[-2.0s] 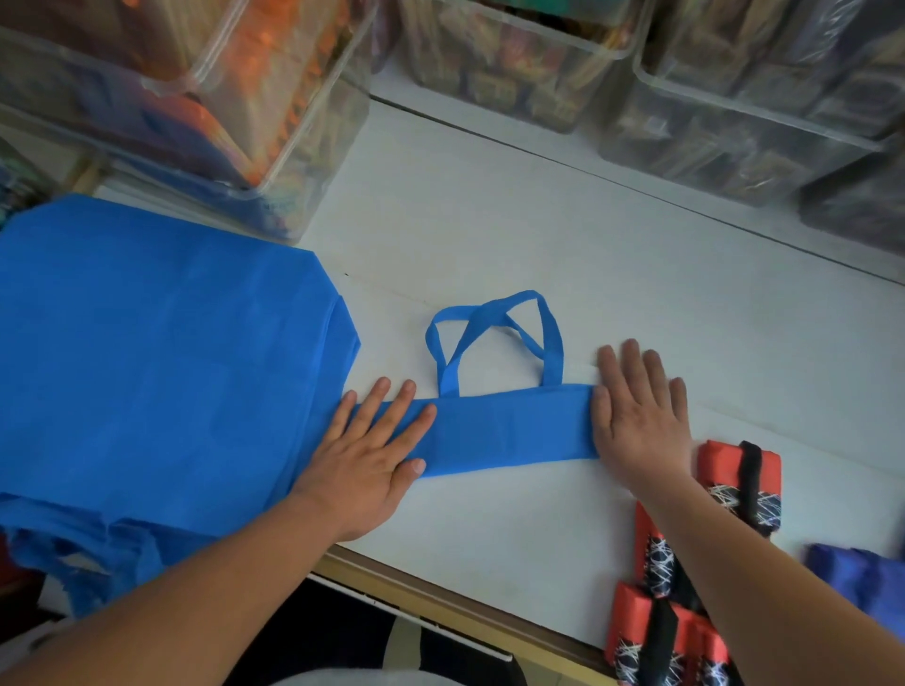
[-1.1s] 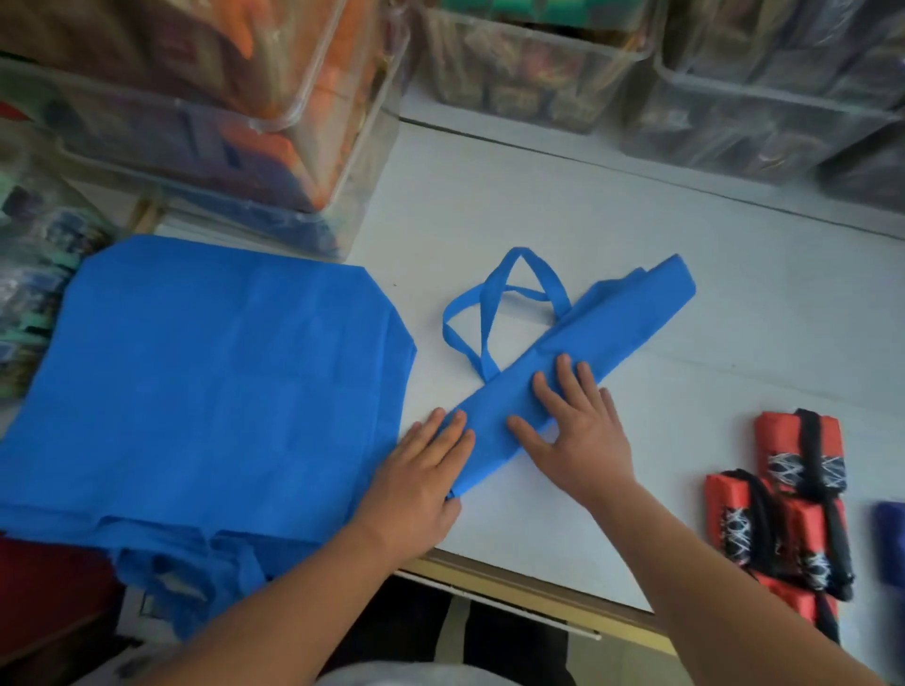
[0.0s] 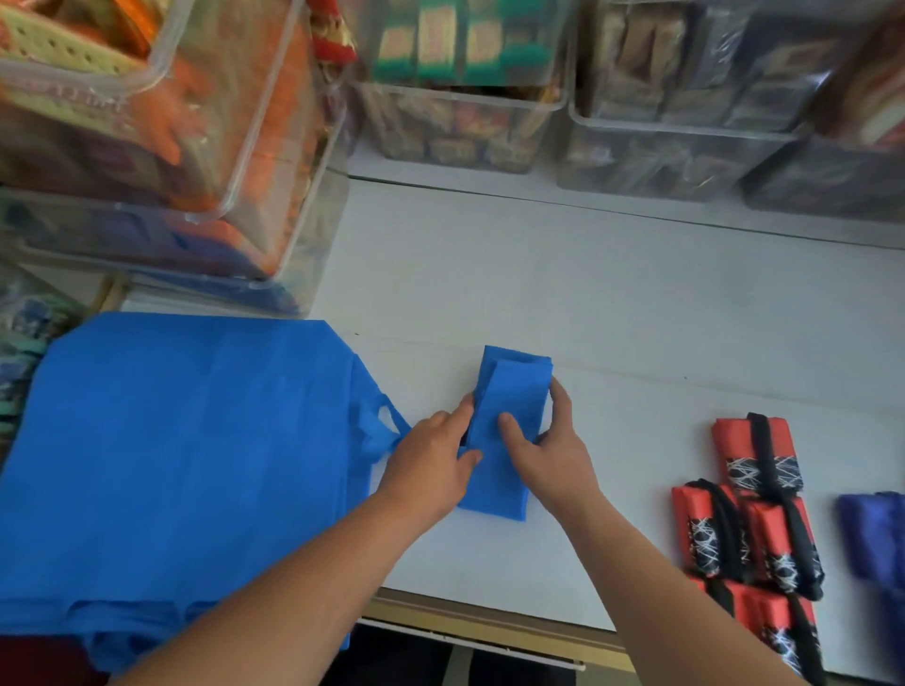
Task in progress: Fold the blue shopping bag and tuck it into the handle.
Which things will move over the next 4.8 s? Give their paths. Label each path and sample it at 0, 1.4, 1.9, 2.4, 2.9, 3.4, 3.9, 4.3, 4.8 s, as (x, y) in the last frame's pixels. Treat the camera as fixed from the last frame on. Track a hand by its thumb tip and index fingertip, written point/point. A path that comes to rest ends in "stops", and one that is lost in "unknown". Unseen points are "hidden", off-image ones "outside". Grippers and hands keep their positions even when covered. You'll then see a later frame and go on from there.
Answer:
blue shopping bag: (506, 431) (490, 479) (497, 475) (494, 465) (487, 465) (481, 466) (491, 468) (526, 430) (532, 429)
left hand: (480, 447)/(471, 388) (484, 485)/(465, 481) (478, 502)/(475, 456) (454, 523)/(454, 466) (454, 481)/(453, 475) (413, 501)/(410, 494) (371, 451)/(376, 482) (404, 457)/(393, 447) (426, 494)/(440, 452)
right hand: (509, 415)/(539, 390) (523, 415)/(493, 424) (509, 458)/(503, 427) (487, 469)/(498, 424) (484, 472)/(493, 422) (482, 470)/(491, 420) (438, 479)/(470, 426) (472, 450)/(509, 395) (472, 434)/(508, 392)

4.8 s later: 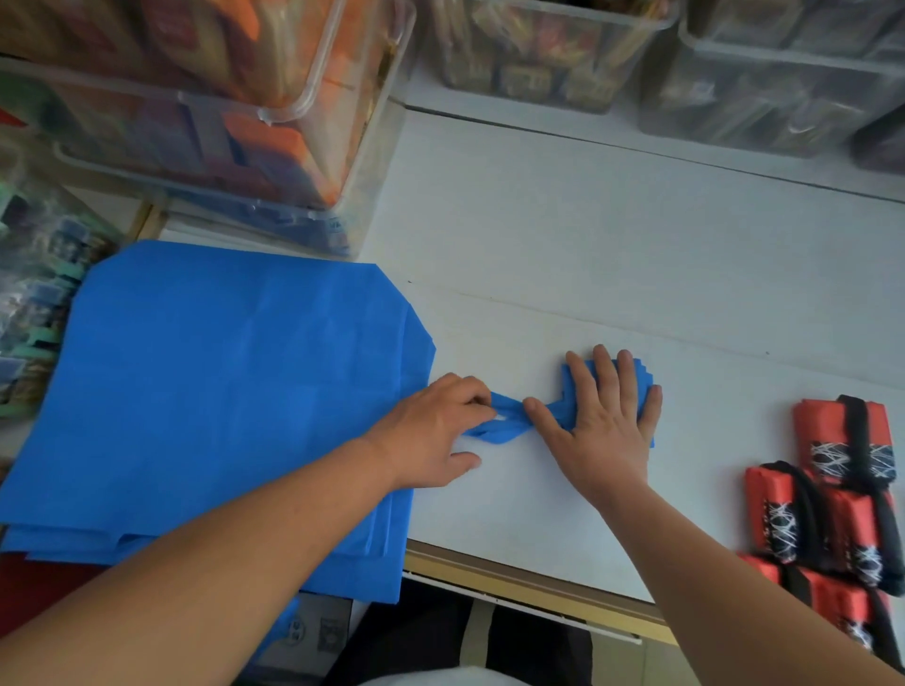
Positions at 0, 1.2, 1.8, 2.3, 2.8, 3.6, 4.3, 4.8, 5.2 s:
blue shopping bag: (602, 396) (603, 393) (601, 395) (603, 392) (623, 412) (809, 571) outside outside outside
left hand: (481, 456)/(496, 414) (494, 370)/(494, 396) (490, 368)/(497, 386) (523, 387)/(509, 408) (540, 389)/(528, 428) (748, 459)/(709, 495) outside outside/(896, 579) outside
right hand: (536, 397)/(573, 355) (542, 392)/(571, 357) (531, 393)/(570, 357) (562, 397)/(569, 363) (598, 402)/(662, 398) (817, 612)/(855, 572) outside outside outside

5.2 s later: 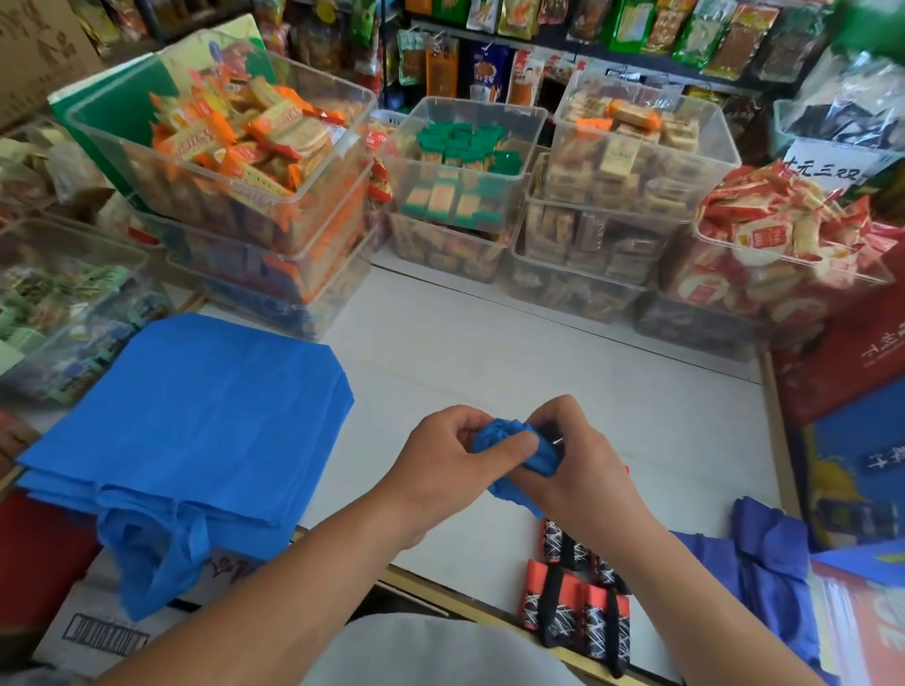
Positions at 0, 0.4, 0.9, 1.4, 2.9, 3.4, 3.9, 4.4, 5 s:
blue shopping bag: (515, 455) (526, 461) (530, 478) (545, 484) (479, 444) (408, 463) (384, 520) (373, 509) (373, 509)
left hand: (522, 438)/(510, 434) (508, 429)/(496, 429) (522, 433)/(513, 456) (518, 444)/(519, 442) (459, 415)/(469, 389) (393, 427)/(393, 415) (381, 495)/(377, 485) (259, 505)/(247, 491) (256, 511)/(255, 498)
right hand: (502, 460)/(533, 438) (505, 463)/(523, 431) (521, 469)/(535, 446) (523, 471)/(537, 447) (502, 421)/(512, 410) (425, 436)/(417, 433) (410, 482)/(413, 482) (362, 470)/(393, 455) (288, 475)/(288, 485)

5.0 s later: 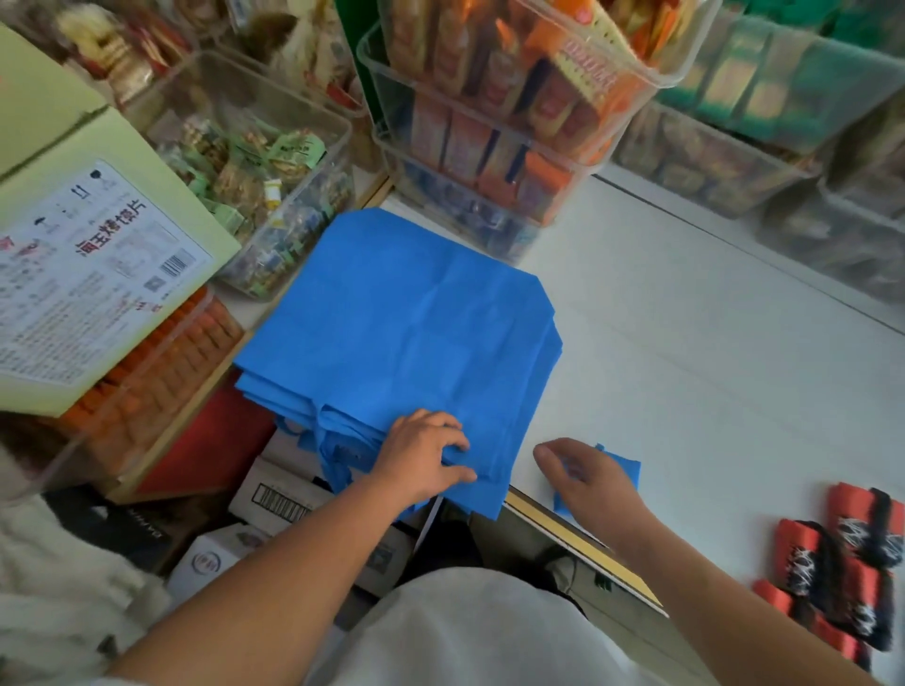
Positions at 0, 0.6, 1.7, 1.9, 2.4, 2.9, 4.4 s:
blue shopping bag: (410, 339) (403, 335) (757, 320) (738, 335) (677, 385) (680, 357) (688, 391)
left hand: (477, 465)/(468, 445) (476, 406)/(477, 414) (736, 290)/(701, 215) (732, 343)/(691, 290) (603, 384)/(594, 359) (559, 416)/(580, 378) (669, 397)/(656, 376)
right hand: (541, 450)/(534, 457) (513, 409)/(506, 407) outside outside (709, 408)/(702, 406) (679, 411)/(694, 380) (780, 431)/(787, 439)

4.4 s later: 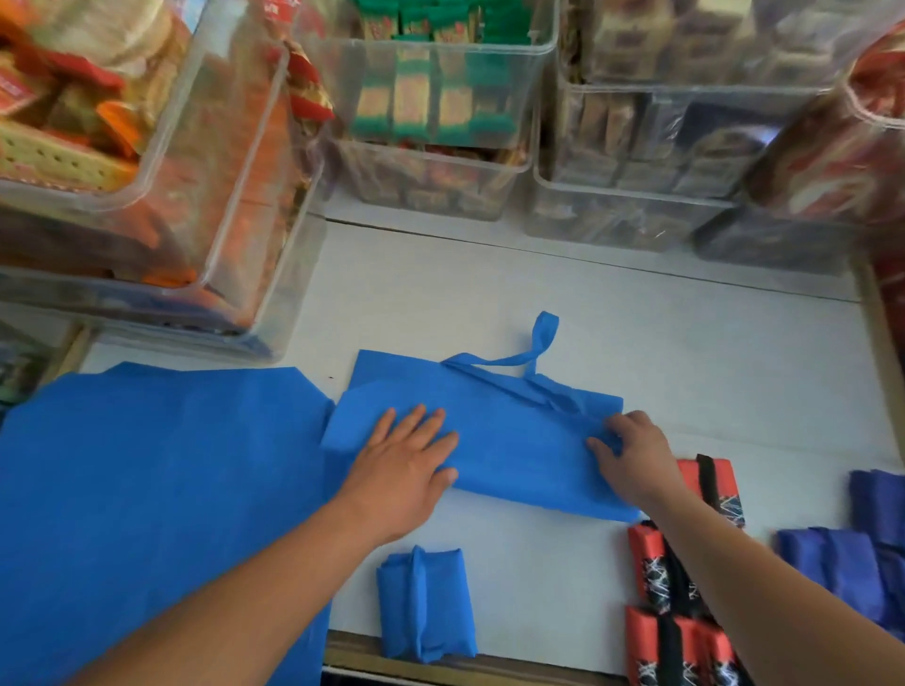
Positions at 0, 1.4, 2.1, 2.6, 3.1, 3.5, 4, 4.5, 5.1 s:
blue shopping bag: (488, 438) (511, 434) (503, 436) (488, 435) (496, 437) (495, 443) (492, 445) (492, 429) (498, 428)
left hand: (452, 471)/(453, 434) (403, 447)/(373, 385) (403, 450)/(403, 399) (411, 471)/(417, 420) (406, 476)/(407, 465) (412, 475)/(400, 474) (416, 429)/(396, 432) (425, 398)/(411, 395) (433, 436)/(434, 391)
right hand: (595, 437)/(605, 443) (438, 439)/(446, 379) (406, 442)/(412, 393) (513, 485)/(525, 436) (507, 497)/(501, 462) (535, 498)/(533, 487) (556, 425)/(565, 422) (563, 404)/(571, 411) (568, 401)/(567, 380)

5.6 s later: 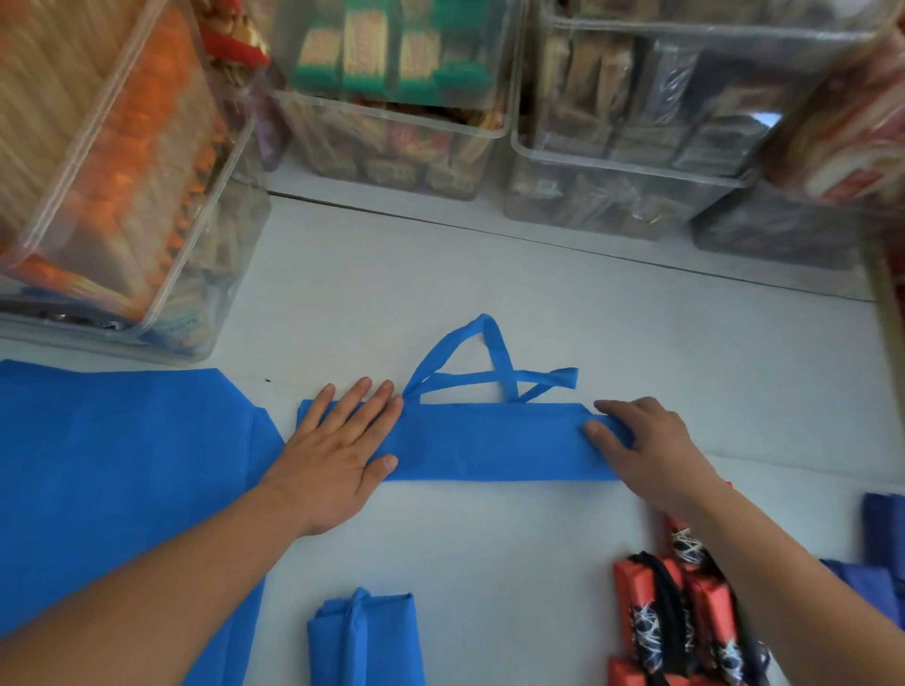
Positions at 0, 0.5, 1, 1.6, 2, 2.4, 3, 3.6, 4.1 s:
blue shopping bag: (478, 441) (475, 439) (471, 443) (464, 448) (468, 444) (470, 420) (417, 419) (482, 371) (497, 368)
left hand: (386, 453)/(390, 401) (389, 453)/(393, 397) (376, 464)/(373, 415) (355, 463)/(356, 427) (372, 467)/(356, 434) (373, 468)/(352, 444) (330, 442)/(339, 433) (441, 416)/(462, 393) (469, 432)/(496, 400)
right hand: (590, 423)/(589, 405) (578, 412)/(576, 388) (566, 402)/(571, 412) (563, 403)/(575, 408) (573, 396)/(600, 363) (419, 456)/(433, 426) (371, 539)/(397, 445) (495, 390)/(500, 405) (518, 340)/(547, 321)

